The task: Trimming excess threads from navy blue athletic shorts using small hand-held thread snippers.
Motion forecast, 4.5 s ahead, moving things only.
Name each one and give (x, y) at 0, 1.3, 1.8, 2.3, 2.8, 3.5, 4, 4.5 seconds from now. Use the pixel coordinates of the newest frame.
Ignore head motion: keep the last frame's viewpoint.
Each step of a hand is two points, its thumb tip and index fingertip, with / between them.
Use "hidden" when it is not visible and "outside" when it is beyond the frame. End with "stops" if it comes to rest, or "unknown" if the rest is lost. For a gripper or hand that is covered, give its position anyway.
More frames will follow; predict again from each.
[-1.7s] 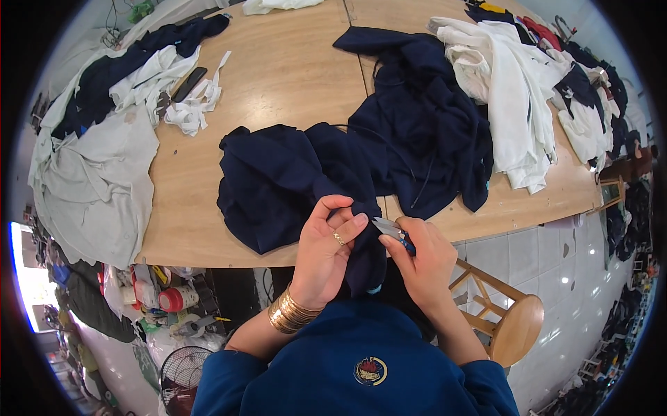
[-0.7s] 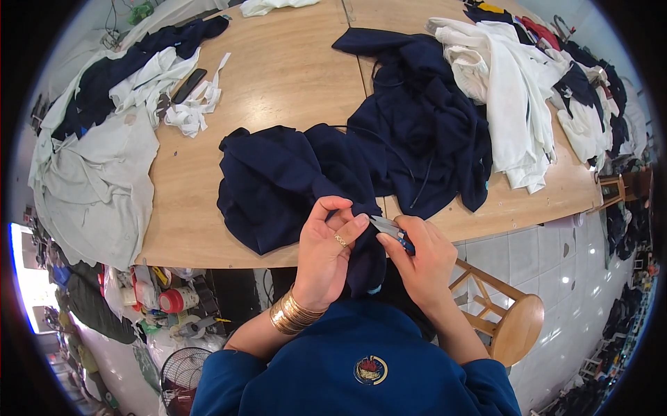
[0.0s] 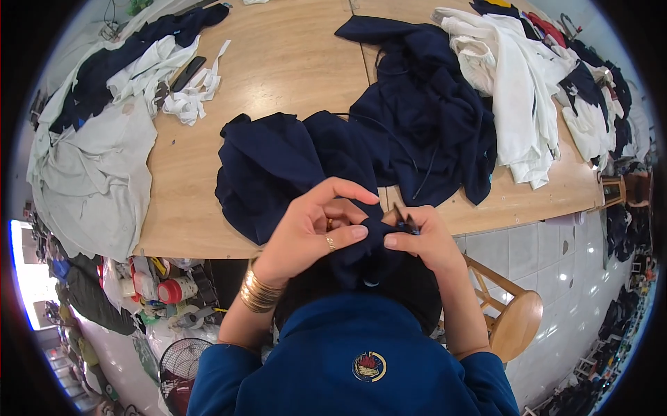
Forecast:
navy shorts with light blue stripes: (304, 177) (300, 152) (298, 156) (296, 161) (299, 162) (310, 173) (327, 173) (342, 185)
blue-handled thread snippers: (405, 222) (386, 195) (401, 184) (358, 225) (391, 211) (423, 247) (455, 247) (413, 172)
left hand: (364, 234)/(368, 193) (222, 176)/(224, 167) (241, 214)/(230, 198) (312, 211)/(323, 197) (298, 211)/(331, 204) (203, 181)/(199, 166) (228, 139)/(210, 128) (370, 151)/(378, 143)
right hand: (385, 234)/(381, 226) (357, 205)/(369, 194) (377, 178)/(383, 173) (343, 224)/(328, 198) (369, 208)/(365, 193) (407, 252)/(408, 248) (446, 251)/(446, 244) (404, 175)/(400, 169)

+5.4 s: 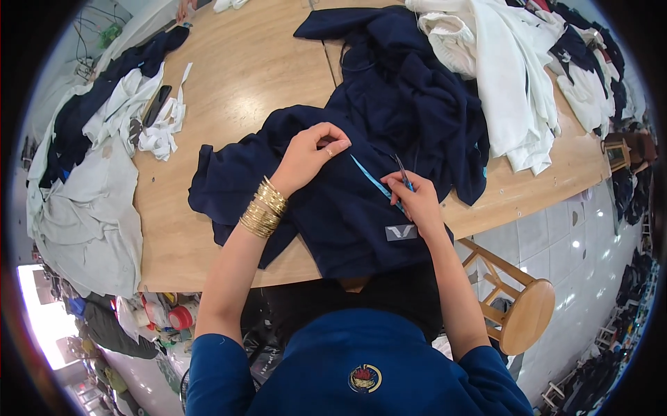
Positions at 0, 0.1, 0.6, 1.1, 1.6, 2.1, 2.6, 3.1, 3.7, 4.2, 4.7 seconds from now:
navy shorts with light blue stripes: (328, 198) (329, 198) (325, 195) (318, 196) (297, 193) (293, 188) (296, 195) (283, 201) (275, 202) (284, 207) (299, 197)
blue-handled thread snippers: (404, 177) (395, 178) (365, 159) (361, 158) (425, 195) (346, 215) (368, 216) (326, 219) (346, 203) (338, 224) (357, 243)
left hand: (344, 144)/(341, 143) (341, 138)/(341, 139) (343, 134)/(344, 135) (338, 137)/(338, 137) (178, 192)/(177, 191) (286, 242)/(280, 222) (198, 229)/(196, 219) (230, 239)/(235, 217) (260, 272)/(255, 229) (322, 268)/(310, 275) (321, 238)/(326, 230)
right hand: (391, 181)/(386, 183) (383, 181)/(388, 177) (360, 162)/(374, 160) (361, 161)/(375, 159) (397, 191)/(405, 181) (323, 225)/(325, 216) (346, 230)/(348, 216) (294, 237)/(289, 206) (311, 225)/(312, 221) (334, 234)/(315, 214) (348, 257)/(362, 236)

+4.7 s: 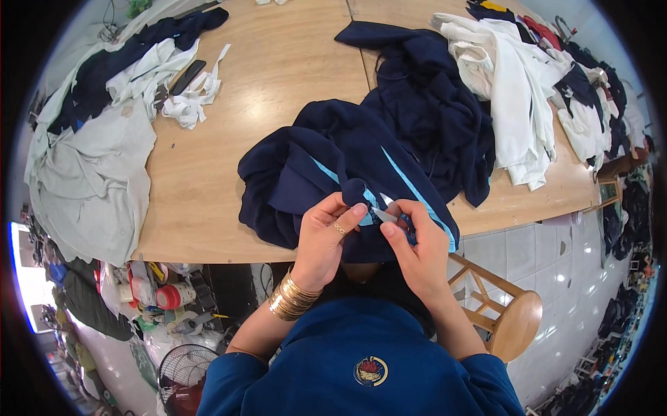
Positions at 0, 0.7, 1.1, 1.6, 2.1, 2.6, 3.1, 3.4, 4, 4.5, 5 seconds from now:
navy shorts with light blue stripes: (339, 172) (348, 171) (348, 169) (326, 183) (325, 188) (367, 133) (302, 132) (317, 176) (301, 174) (301, 174) (362, 174)
blue-handled thread snippers: (392, 213) (390, 210) (392, 213) (423, 215) (459, 183) (537, 67) (531, 142) (477, 210) (410, 194) (355, 258) (498, 230)
left hand: (362, 206)/(365, 200) (367, 203)/(371, 195) (369, 205)/(372, 198) (374, 250)/(383, 229) (239, 189)/(248, 192) (166, 66)/(174, 57) (204, 187)/(202, 175) (246, 268)/(242, 263) (296, 212)/(290, 192) (253, 156)/(256, 133) (285, 126)/(293, 138)
right hand: (385, 223)/(396, 209) (383, 219)/(396, 210) (384, 219)/(395, 215) (407, 203)/(414, 203) (442, 180)/(450, 186) (520, 46)/(514, 46) (511, 132)/(518, 148) (467, 218)/(471, 222) (384, 200)/(385, 183) (339, 250)/(333, 230) (475, 218)/(484, 233)

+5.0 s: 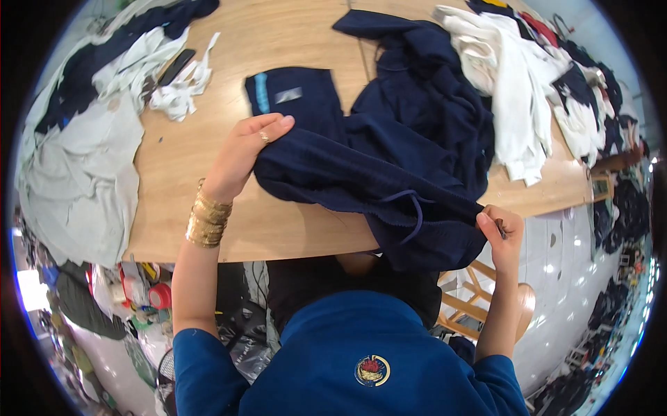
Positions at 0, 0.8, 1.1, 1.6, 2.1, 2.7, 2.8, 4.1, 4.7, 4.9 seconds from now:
navy shorts with light blue stripes: (370, 172) (363, 176) (360, 174) (368, 177) (373, 189) (378, 183) (378, 183) (431, 191) (402, 179) (372, 177)
blue-handled thread snippers: (500, 228) (446, 192) (408, 219) (438, 212) (452, 231) (422, 224) (422, 223) (381, 189) (430, 243) (428, 225)
left hand: (285, 118)/(293, 131) (308, 141)/(305, 136) (335, 198)/(350, 174) (348, 205)/(349, 196) (377, 206)/(379, 208) (390, 207)/(391, 208) (390, 207)/(392, 208) (365, 186)/(375, 184) (389, 189)/(384, 190) (387, 195)/(384, 194)
right hand: (478, 215)/(486, 230) (448, 194)/(452, 187) (407, 211)/(407, 198) (416, 211)/(418, 196) (420, 219)/(426, 210) (407, 230)/(425, 219) (408, 230)/(426, 219) (379, 197)/(390, 187) (404, 242)/(411, 218) (416, 235)/(428, 216)

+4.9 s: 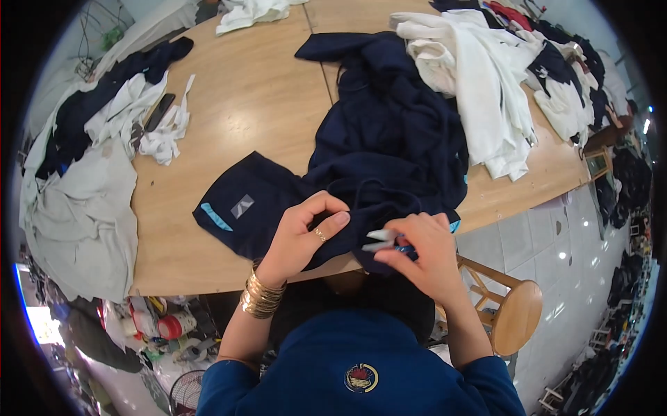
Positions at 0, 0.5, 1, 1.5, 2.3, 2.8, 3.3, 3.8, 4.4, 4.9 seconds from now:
navy shorts with light blue stripes: (328, 203) (324, 204) (324, 208) (327, 209) (336, 211) (332, 217) (333, 217) (334, 217) (334, 218) (370, 204)
blue-handled thread snippers: (391, 242) (391, 230) (384, 234) (391, 229) (398, 233) (407, 268) (423, 276) (466, 246) (418, 275) (401, 252)
left hand: (346, 218)/(345, 217) (349, 221)/(350, 220) (349, 224)/(350, 222) (347, 225)/(347, 223) (321, 214)/(316, 210) (360, 256)/(391, 260) (348, 243)/(350, 228) (344, 243)/(350, 228) (347, 245)/(350, 228) (351, 242)/(356, 228)
right hand: (379, 254)/(391, 233) (378, 236)/(393, 225) (371, 242)/(390, 227) (375, 237)/(391, 223) (391, 225)/(389, 210) (398, 244)/(398, 232) (387, 261)/(394, 249) (430, 237)/(431, 236) (387, 263)/(394, 248) (382, 245)/(385, 221)

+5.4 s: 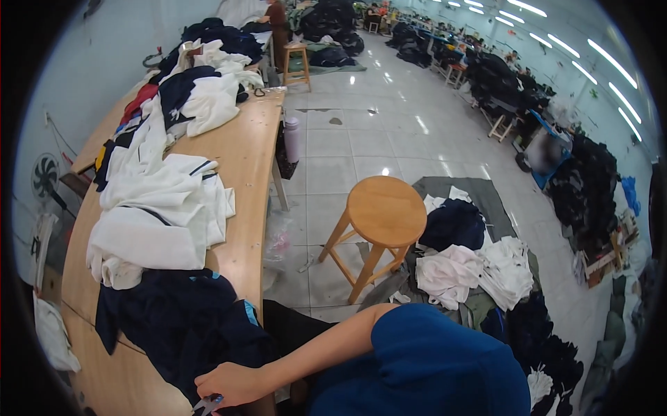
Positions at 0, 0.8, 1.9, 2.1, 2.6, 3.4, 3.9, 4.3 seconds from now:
navy shorts with light blue stripes: (219, 348) (219, 344) (225, 350) (222, 344) (211, 391) (210, 414) stops
blue-handled thread snippers: (210, 402) (210, 404) (214, 414) (206, 402) (231, 358) (225, 382) (233, 385) (233, 391)
left hand: (207, 413)/(217, 404) outside/(214, 405) outside/(215, 408) (211, 415)/(214, 401) (218, 409)/(221, 400) stops
right hand: (219, 407)/(211, 398) (209, 400)/(204, 396) (214, 410)/(209, 405) (213, 402)/(204, 397) (220, 372)/(216, 365) (236, 396)/(208, 378) (242, 391)/(221, 382) (242, 395)/(219, 386)

